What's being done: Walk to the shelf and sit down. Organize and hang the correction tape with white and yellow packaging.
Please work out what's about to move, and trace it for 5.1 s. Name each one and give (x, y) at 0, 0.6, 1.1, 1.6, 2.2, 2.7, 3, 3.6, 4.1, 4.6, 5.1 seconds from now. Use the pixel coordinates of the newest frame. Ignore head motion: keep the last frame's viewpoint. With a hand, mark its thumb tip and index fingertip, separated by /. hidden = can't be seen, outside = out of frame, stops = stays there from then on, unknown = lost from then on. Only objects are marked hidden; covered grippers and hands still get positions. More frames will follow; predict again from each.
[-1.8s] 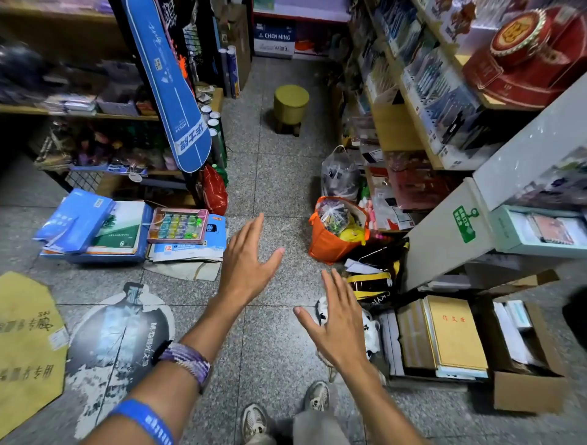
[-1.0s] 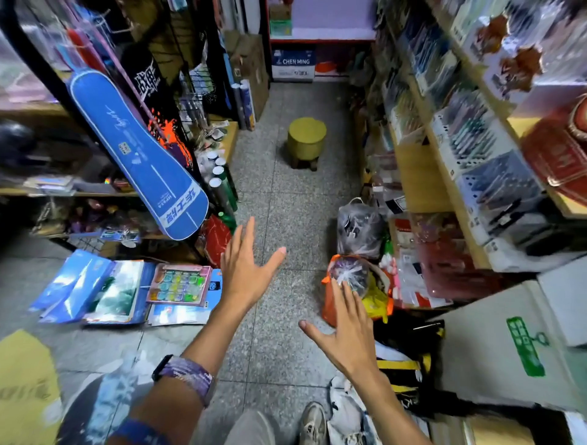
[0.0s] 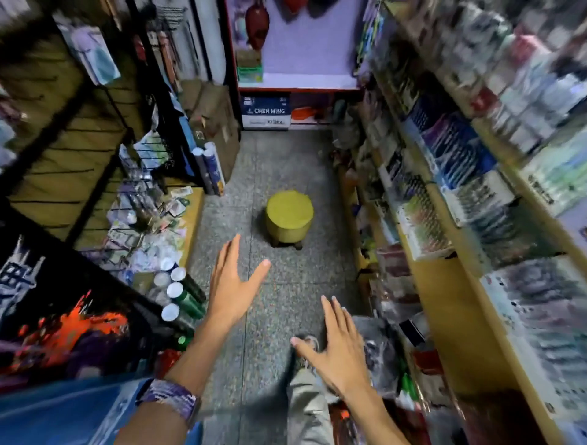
left hand: (266, 259)/(236, 230) (283, 132)/(259, 122) (258, 97)/(239, 95) (239, 80)/(223, 83) (207, 108)/(190, 118) (186, 137)/(174, 156) (191, 172)/(180, 185) (197, 198)/(185, 207) (206, 195)/(192, 200) (192, 203)/(178, 208) (179, 216)/(166, 223)
right hand: (298, 337)/(329, 291) (311, 159)/(326, 152) (280, 108)/(293, 105) (263, 88)/(264, 85) (239, 99)/(227, 105) (203, 123)/(198, 132) (206, 167)/(200, 167) (216, 204)/(207, 201) (217, 197)/(205, 191) (200, 203)/(189, 199) (168, 219)/(152, 216)

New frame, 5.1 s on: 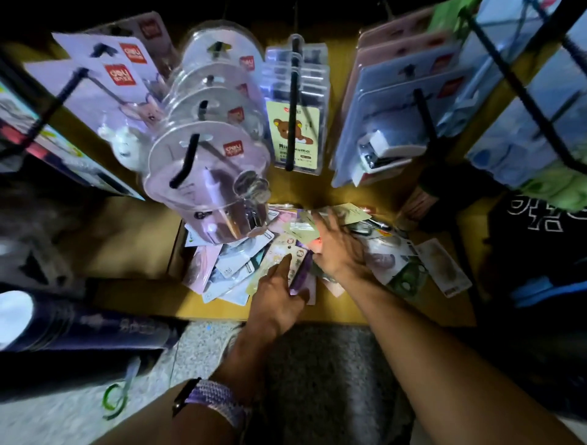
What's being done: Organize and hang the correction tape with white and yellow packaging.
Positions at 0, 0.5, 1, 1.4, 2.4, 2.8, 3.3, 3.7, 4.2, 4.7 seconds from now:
white-card amber correction tape: hidden hidden hidden hidden (393, 244) (387, 237) (385, 271) (425, 313) outside hidden
white-card pink correction tape: (382, 260) (382, 260) (382, 260) (382, 260) (368, 259) (361, 248) (365, 329) outside outside hidden
pale yellow-card correction tape: (347, 214) (347, 214) (345, 215) (335, 212) (309, 296) (304, 282) (318, 290) (371, 411) hidden hidden
pale yellow-card correction tape: (303, 228) (304, 234) (303, 231) (306, 256) (314, 326) (280, 267) (291, 276) (322, 318) hidden hidden
cream cartoon-card correction tape: (278, 260) (284, 261) (282, 257) (282, 259) (302, 249) (302, 249) hidden hidden hidden hidden
left hand: (309, 291)/(287, 254) (300, 274)/(279, 244) (302, 275)/(257, 229) (295, 262)/(262, 240) (309, 305)/(294, 265) (309, 281)/(307, 265) (327, 298)/(334, 299) outside/(418, 439) unknown
right hand: (316, 253)/(313, 212) (318, 243)/(318, 232) (318, 241)/(315, 215) (329, 242)/(320, 222) (382, 251)/(378, 256) (384, 241)/(380, 249) (392, 298)/(379, 297) (452, 357)/(426, 346) outside unknown

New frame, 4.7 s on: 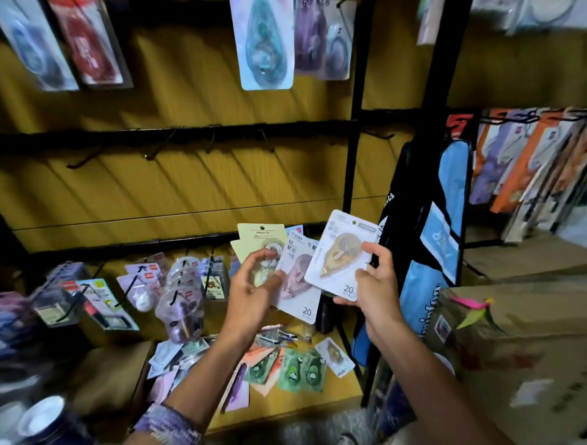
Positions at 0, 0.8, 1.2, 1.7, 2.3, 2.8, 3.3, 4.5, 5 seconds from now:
white-card amber correction tape: (342, 254) (333, 210) (383, 178) (392, 165) (388, 157) (389, 160) (359, 153) (341, 139) (341, 139)
white-card pink correction tape: (299, 278) (318, 242) (324, 222) (311, 217) (305, 223) (310, 224) (298, 202) (326, 217) (389, 169)
pale yellow-card correction tape: (264, 252) (284, 205) (280, 200) (269, 200) (265, 207) (269, 209) (261, 191) (304, 184) (304, 193)
pale yellow-card correction tape: (241, 250) (261, 204) (257, 200) (247, 205) (243, 212) (248, 212) (239, 192) (279, 184) (278, 189)
left hand: (282, 274)/(278, 253) (306, 232)/(303, 209) (301, 222)/(297, 202) (290, 221)/(285, 202) (288, 225)/(280, 208) (293, 228)/(285, 208) (281, 209)/(276, 189) (321, 216)/(322, 194) (316, 212)/(318, 187)
right hand: (360, 275)/(361, 246) (318, 219)/(345, 207) (356, 197)/(394, 166) (362, 177)/(402, 156) (362, 161)/(403, 151) (363, 167)/(406, 152) (337, 172)/(368, 145) (314, 207)/(326, 209) (365, 174)/(407, 152)

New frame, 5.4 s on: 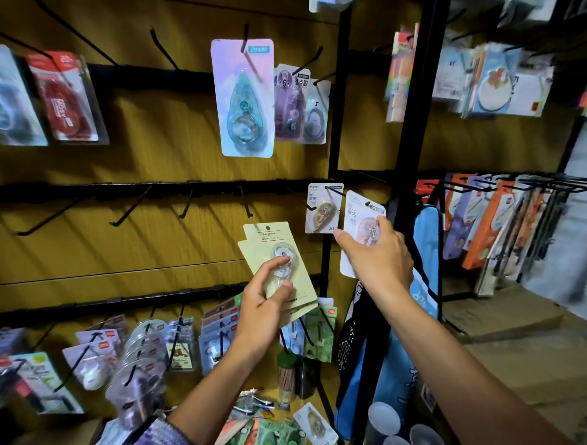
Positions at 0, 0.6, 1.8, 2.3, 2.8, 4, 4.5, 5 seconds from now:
white-card pink correction tape: (363, 235) (336, 219) (319, 204) stops
pale yellow-card correction tape: (280, 265) (261, 252) (259, 266) (246, 276) (259, 277) (227, 269) (284, 273) (328, 244)
pale yellow-card correction tape: (250, 256) (234, 243) (268, 317) (300, 277) (314, 251) (267, 213) stops
left hand: (291, 282)/(292, 258) (270, 265)/(271, 243) (275, 298)/(254, 247) (258, 289)/(252, 249) (262, 288)/(259, 249) (226, 276)/(217, 246) (250, 272)/(228, 245) (250, 292)/(225, 261)
right hand: (342, 228)/(382, 213) (313, 220)/(344, 206) (268, 285)/(277, 277) (293, 284)/(307, 274) (313, 253)/(319, 246) (282, 249)/(289, 240) (310, 293)/(305, 296) (351, 267)/(347, 264)

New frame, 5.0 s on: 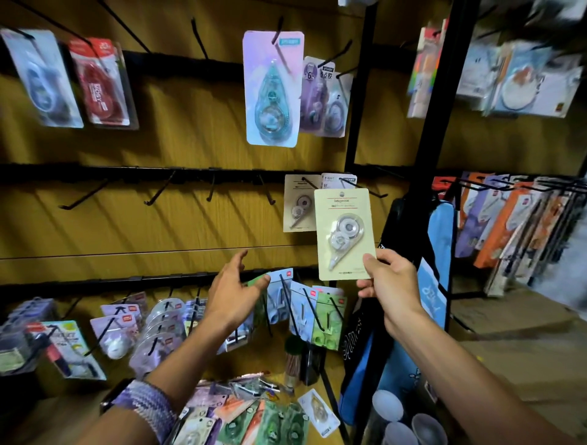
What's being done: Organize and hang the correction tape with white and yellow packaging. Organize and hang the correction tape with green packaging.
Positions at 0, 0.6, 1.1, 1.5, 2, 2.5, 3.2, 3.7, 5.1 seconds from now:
pale yellow-card correction tape: (345, 234) (334, 234) (312, 207) (304, 199) stops
green panda correction tape: (238, 425) (238, 425) (238, 425) (238, 425) (238, 425) (238, 425) (238, 425) (238, 425) (251, 433)
green panda correction tape: (293, 426) (293, 426) (293, 426) (293, 426) (293, 426) (293, 426) (279, 424) outside outside
green panda correction tape: (270, 426) (270, 426) (270, 426) (270, 426) (270, 426) (270, 426) (258, 432) outside outside
left hand: (269, 274)/(246, 245) (266, 270)/(244, 240) (265, 265)/(230, 226) (240, 276)/(208, 244) (221, 390)/(189, 359) outside/(214, 429) outside outside outside
right hand: (367, 255)/(363, 253) (353, 256)/(351, 243) (307, 219)/(319, 206) (312, 242)/(328, 231) (309, 423)/(334, 384) outside/(288, 432) (247, 444)/(270, 432) outside (250, 444)/(255, 443)

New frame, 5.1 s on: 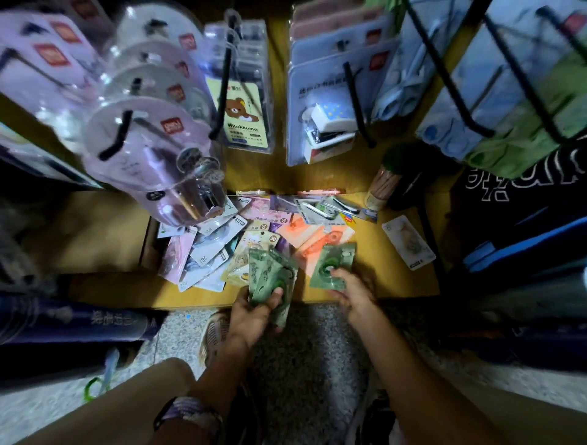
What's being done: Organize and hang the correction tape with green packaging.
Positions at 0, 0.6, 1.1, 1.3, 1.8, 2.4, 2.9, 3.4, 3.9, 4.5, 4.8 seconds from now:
green panda correction tape: (332, 266) (371, 384) hidden hidden hidden hidden hidden hidden hidden hidden hidden
green panda correction tape: (276, 284) (297, 341) hidden hidden hidden hidden hidden hidden hidden hidden hidden
green panda correction tape: (258, 275) (256, 324) hidden hidden hidden hidden hidden hidden hidden hidden hidden
left hand: (284, 293)/(271, 287) (319, 385)/(303, 338) unknown
right hand: (329, 276)/(333, 272) (357, 407)/(350, 348) unknown

